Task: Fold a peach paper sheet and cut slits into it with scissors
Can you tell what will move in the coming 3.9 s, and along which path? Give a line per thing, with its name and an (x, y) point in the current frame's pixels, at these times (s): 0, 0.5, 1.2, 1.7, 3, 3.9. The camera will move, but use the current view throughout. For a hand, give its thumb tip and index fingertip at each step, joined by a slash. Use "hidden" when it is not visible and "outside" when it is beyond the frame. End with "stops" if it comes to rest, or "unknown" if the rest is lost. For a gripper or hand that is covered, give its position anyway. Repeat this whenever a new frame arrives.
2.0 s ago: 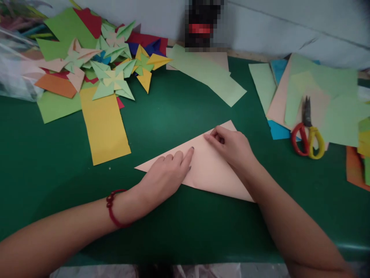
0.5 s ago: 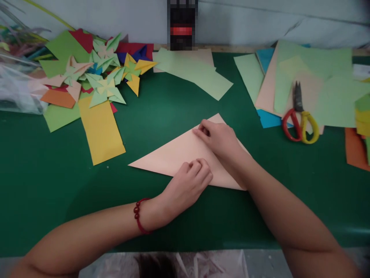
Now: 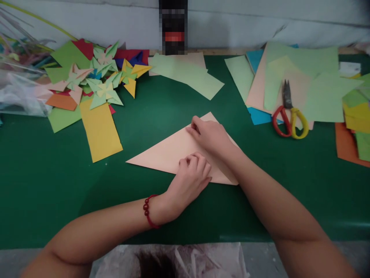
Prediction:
peach paper sheet: (190, 151) (192, 151) (192, 152) (192, 153) (198, 158) (193, 160)
left hand: (210, 175)/(199, 163) (226, 180)/(200, 162) (224, 183)/(200, 162) (207, 175)/(195, 161) unknown
right hand: (190, 127)/(193, 129) (190, 128)/(193, 129) (188, 126)/(193, 129) (188, 127)/(193, 130) (152, 146)/(156, 149) (203, 137)/(203, 145)

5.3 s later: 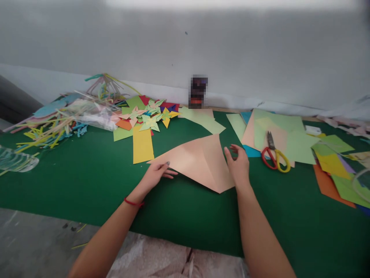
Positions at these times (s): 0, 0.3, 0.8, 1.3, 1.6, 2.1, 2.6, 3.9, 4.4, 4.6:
peach paper sheet: (201, 162) (199, 162) (201, 164) (201, 165) (200, 168) (204, 168) (205, 169) (205, 168) (202, 167) (200, 168)
left hand: (171, 162)/(172, 166) (167, 161)/(167, 166) (169, 162)/(169, 165) (168, 160)/(166, 164) (171, 163)/(169, 166) (173, 165)/(171, 165) (157, 155)/(162, 154) (178, 169)/(177, 167) (182, 168)/(182, 174) (177, 167)/(179, 172)
right hand: (226, 149)/(230, 145) (220, 154)/(217, 152) (217, 162)/(215, 161) (222, 154)/(222, 147) (204, 156)/(205, 145) (188, 163)/(192, 151) (188, 163)/(192, 151) unknown

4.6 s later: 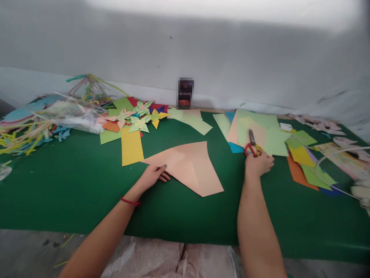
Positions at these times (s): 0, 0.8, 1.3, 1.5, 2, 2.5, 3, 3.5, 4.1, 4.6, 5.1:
peach paper sheet: (190, 166) (189, 164) (189, 160) (186, 155) (181, 148) (190, 147) (189, 133) (189, 131) (182, 112) (173, 100) (153, 81)
red and yellow handled scissors: (254, 146) (258, 144) (257, 142) (248, 141) (219, 143) (220, 139) (229, 140) (217, 140) (220, 140) (196, 147) (195, 152)
left hand: (168, 166)/(169, 172) (170, 166)/(169, 170) (169, 159)/(169, 167) (166, 156)/(167, 164) (159, 145)/(158, 153) (176, 151)/(176, 153) (177, 133)/(176, 138) (175, 134)/(176, 137) (174, 121)/(173, 129) (167, 113)/(168, 121) (151, 99)/(154, 104)
right hand: (251, 152)/(257, 149) (251, 148)/(258, 152) (243, 138)/(244, 145) (231, 139)/(235, 145) (210, 144)/(211, 146) (210, 144)/(213, 143) (221, 140)/(221, 143) (206, 145)/(212, 145) (213, 142)/(212, 146) (194, 153)/(188, 154) (192, 156)/(188, 159)

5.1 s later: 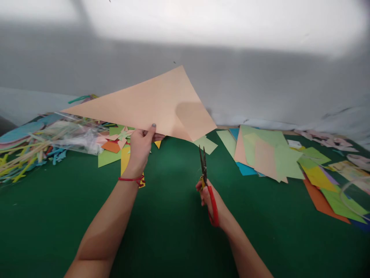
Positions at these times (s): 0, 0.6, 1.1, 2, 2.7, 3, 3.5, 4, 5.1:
peach paper sheet: (159, 107) (180, 121) (180, 120) (202, 185) (201, 189) stops
red and yellow handled scissors: (206, 184) (207, 184) (207, 185) (218, 174) (209, 176) stops
left hand: (156, 124)/(159, 129) (176, 135)/(176, 144) (175, 135)/(175, 145) (191, 178)/(187, 178) (184, 174)/(183, 173) (188, 178)/(189, 178) (193, 173)/(190, 175) (191, 188)/(186, 180) (188, 183)/(188, 179)
right hand: (202, 187)/(197, 189) (207, 182)/(201, 193) (205, 184)/(201, 194) (211, 175)/(211, 177) (206, 176)/(208, 178) (206, 176)/(208, 178) (205, 177)/(207, 178) stops

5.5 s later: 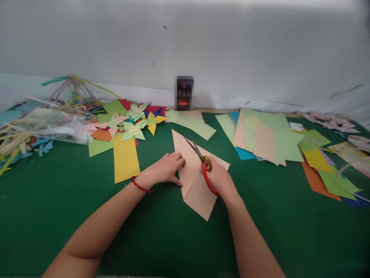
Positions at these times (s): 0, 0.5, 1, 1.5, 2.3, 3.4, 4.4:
left hand: (184, 187)/(184, 168) (190, 177)/(184, 167) (184, 193)/(185, 167) (186, 195)/(186, 167) (182, 201)/(185, 167) (183, 193)/(187, 185) (183, 190)/(187, 185)

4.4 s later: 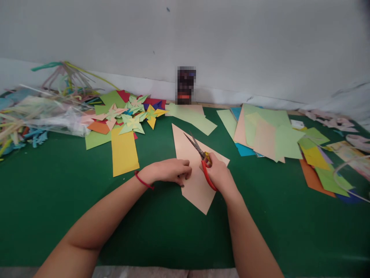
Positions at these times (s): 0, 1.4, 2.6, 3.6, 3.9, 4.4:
peach paper sheet: (197, 170) (197, 170) (198, 171) (195, 161) (186, 116) (185, 141)
red and yellow handled scissors: (205, 159) (205, 159) (204, 159) (218, 155) (228, 157) (211, 158)
left hand: (182, 184)/(186, 179) (182, 187)/(187, 179) (193, 171)/(187, 170) (185, 155)/(181, 157) (177, 127)/(177, 129) (168, 138)/(169, 140)
right hand: (202, 163)/(206, 164) (202, 163)/(205, 163) (202, 164)/(205, 164) (211, 154)/(213, 159) (223, 151)/(210, 161) (209, 154)/(199, 167)

